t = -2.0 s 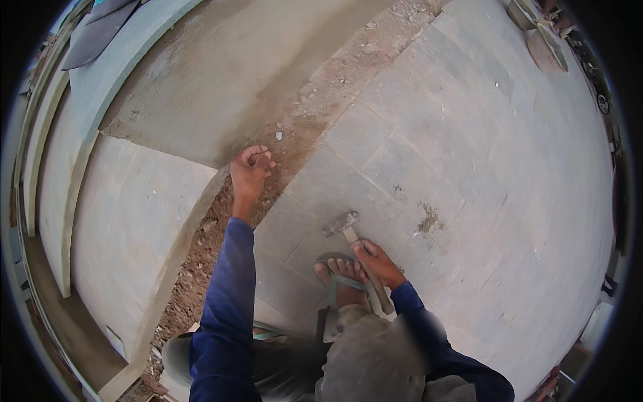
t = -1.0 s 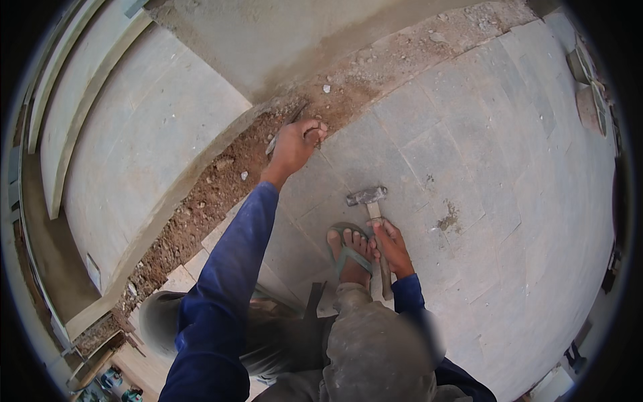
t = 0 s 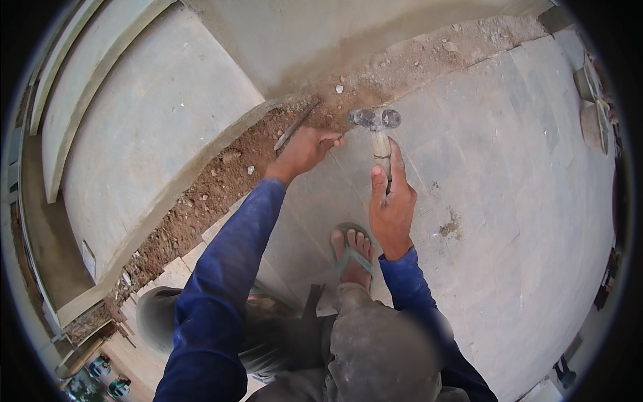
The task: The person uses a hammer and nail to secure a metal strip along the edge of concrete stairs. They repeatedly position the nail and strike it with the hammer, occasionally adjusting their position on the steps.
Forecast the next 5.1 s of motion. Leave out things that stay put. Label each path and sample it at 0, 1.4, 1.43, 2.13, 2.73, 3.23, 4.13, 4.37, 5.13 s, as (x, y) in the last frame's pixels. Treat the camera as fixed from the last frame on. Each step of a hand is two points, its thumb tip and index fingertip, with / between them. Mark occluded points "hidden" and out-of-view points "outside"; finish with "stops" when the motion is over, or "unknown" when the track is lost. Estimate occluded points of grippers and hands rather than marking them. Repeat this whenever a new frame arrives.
ball-peen hammer with wooden handle: (382, 147) (414, 196) (414, 196) (433, 267) (409, 246) (410, 242) (386, 228) (375, 208) (363, 200)
short steel nail: (342, 136) (363, 151) (362, 152) (367, 187) (354, 180) (360, 176) hidden hidden hidden
left hand: (335, 145)/(340, 142) (353, 155)/(355, 155) (353, 158)/(354, 158) (361, 185)/(363, 184) (352, 185)/(355, 184) (363, 177)/(364, 178) (291, 163)/(288, 154) (297, 157)/(291, 154) (289, 116)/(290, 112)
right hand: (375, 168)/(392, 138) (406, 210)/(419, 194) (405, 212)/(418, 196) (407, 276)/(426, 260) (393, 260)/(407, 244) (398, 256)/(408, 241) (377, 241)/(387, 228) (370, 235)/(379, 222) (364, 232)/(369, 220)

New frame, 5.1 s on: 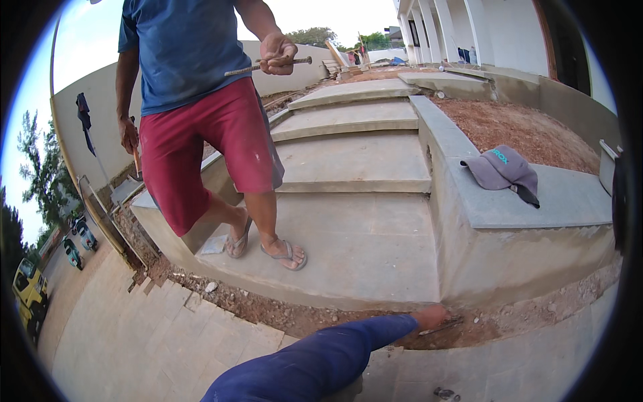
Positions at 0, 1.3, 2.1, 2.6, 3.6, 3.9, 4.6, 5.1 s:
ball-peen hammer with wooden handle: (445, 396) outside outside outside (443, 398) (435, 376) stops
long steel nail: hidden (253, 251) (345, 301) (420, 346) (427, 363) (421, 367) (428, 366) (427, 365)
left hand: (444, 323)/(445, 321) (251, 261)/(260, 255) (346, 318)/(350, 315) (411, 353)/(412, 351) (414, 368)/(413, 367) stops
right hand: outside outside outside outside outside/(446, 400) (428, 388)/(443, 375) stops

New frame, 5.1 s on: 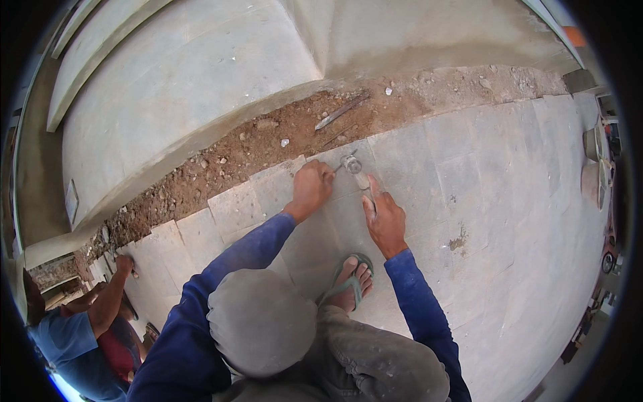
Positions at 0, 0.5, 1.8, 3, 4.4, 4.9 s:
ball-peen hammer with wooden handle: (362, 181) (410, 211) (382, 212) (310, 166) (345, 175) (361, 182)
long steel nail: (342, 165) (279, 149) (306, 161) hidden (310, 159) (293, 147)
left hand: (331, 176)/(330, 175) (291, 152)/(291, 148) (303, 168)/(305, 162) (306, 173)/(311, 165) (307, 165)/(308, 164) (290, 145)/(299, 150)
right hand: (367, 199)/(374, 174) (404, 228)/(418, 209) (375, 231)/(393, 208) (325, 188)/(310, 154) (350, 198)/(353, 165) (361, 203)/(374, 180)

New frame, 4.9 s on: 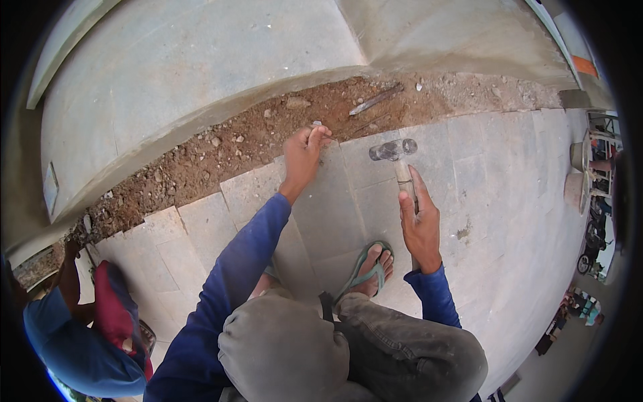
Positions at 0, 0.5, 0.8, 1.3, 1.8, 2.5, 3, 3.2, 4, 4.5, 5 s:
ball-peen hammer with wooden handle: (402, 174) (412, 184) (410, 187) (359, 172) (363, 180) (369, 181) (412, 173) (410, 184) (411, 218) (398, 224) (419, 226)
long steel nail: (323, 131) (339, 151) (338, 154) hidden hidden hidden (332, 162) (321, 156) (346, 184) (365, 150) (385, 114)
left hand: (322, 128)/(328, 134) (335, 146)/(336, 149) (335, 150)/(336, 152) (338, 164)/(340, 157) (336, 164)/(340, 157) (337, 165)/(341, 155) (327, 167)/(329, 161) (321, 158)/(322, 155) (340, 182)/(342, 181) (356, 133)/(348, 132) (395, 120)/(388, 114)
right hand: (404, 194)/(412, 172) (410, 204)/(419, 183) (409, 206)/(417, 185) (370, 196)/(370, 160) (372, 200)/(371, 165) (375, 201)/(376, 166) (409, 196)/(418, 170) (409, 202)/(419, 180) (409, 235)/(417, 216) (393, 240)/(402, 223) (412, 237)/(422, 224)

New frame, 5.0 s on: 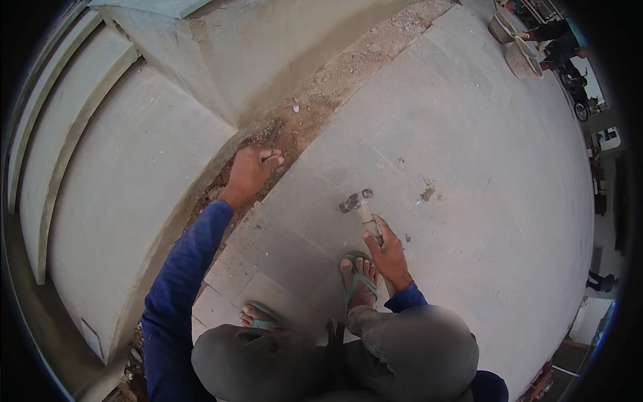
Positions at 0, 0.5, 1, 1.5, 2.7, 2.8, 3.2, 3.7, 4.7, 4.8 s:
ball-peen hammer with wooden handle: (368, 219) (381, 200) (381, 198) (355, 170) (348, 166) (344, 165) (347, 170) (376, 189) (312, 154) (318, 160)
long steel nail: (271, 157) (307, 157) (305, 159) (313, 162) (310, 163) (310, 160) (304, 156) hidden hidden hidden
left hand: (280, 156)/(276, 153) (310, 155)/(306, 154) (309, 162)/(308, 162) (312, 167)/(313, 163) (314, 165)/(311, 164) (313, 165)/(310, 164) (307, 153)/(300, 154) (246, 179)/(249, 181) (239, 194)/(238, 190) (238, 202)/(238, 199)
right hand: (365, 233)/(372, 214) (379, 216)/(383, 205) (381, 213)/(385, 202) (355, 192)/(362, 163) (345, 187)/(350, 154) (345, 188)/(351, 154) (349, 189)/(353, 161) (375, 202)/(381, 187) (317, 161)/(325, 164) (323, 172)/(332, 173)

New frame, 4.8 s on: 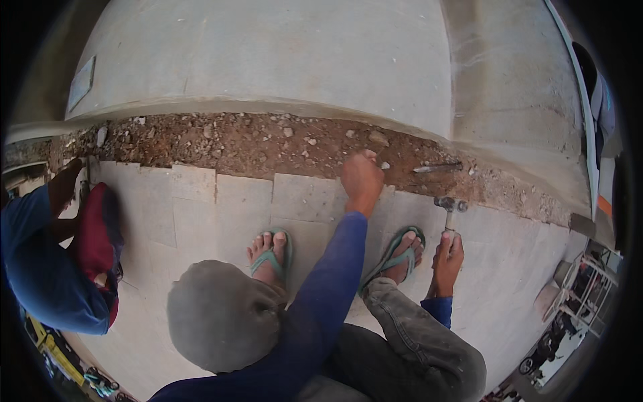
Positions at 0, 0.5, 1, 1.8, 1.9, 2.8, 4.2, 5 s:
ball-peen hammer with wooden handle: (449, 223) (417, 226) (414, 230) (412, 220) (412, 222) (416, 229) (422, 240) (419, 250)
left hand: (372, 162)/(372, 158) (364, 175)/(356, 166) (364, 179)/(355, 171) (362, 178)/(354, 170) (362, 179)/(354, 171) (361, 179)/(353, 171) (402, 198)/(402, 192) (407, 195)/(406, 191)
right hand: (445, 235)/(442, 238) (415, 238)/(424, 227) (415, 239)/(422, 222) (414, 234)/(421, 221) (414, 236)/(421, 224) (416, 239)/(423, 226) (421, 251)/(431, 242) (420, 254)/(427, 248)

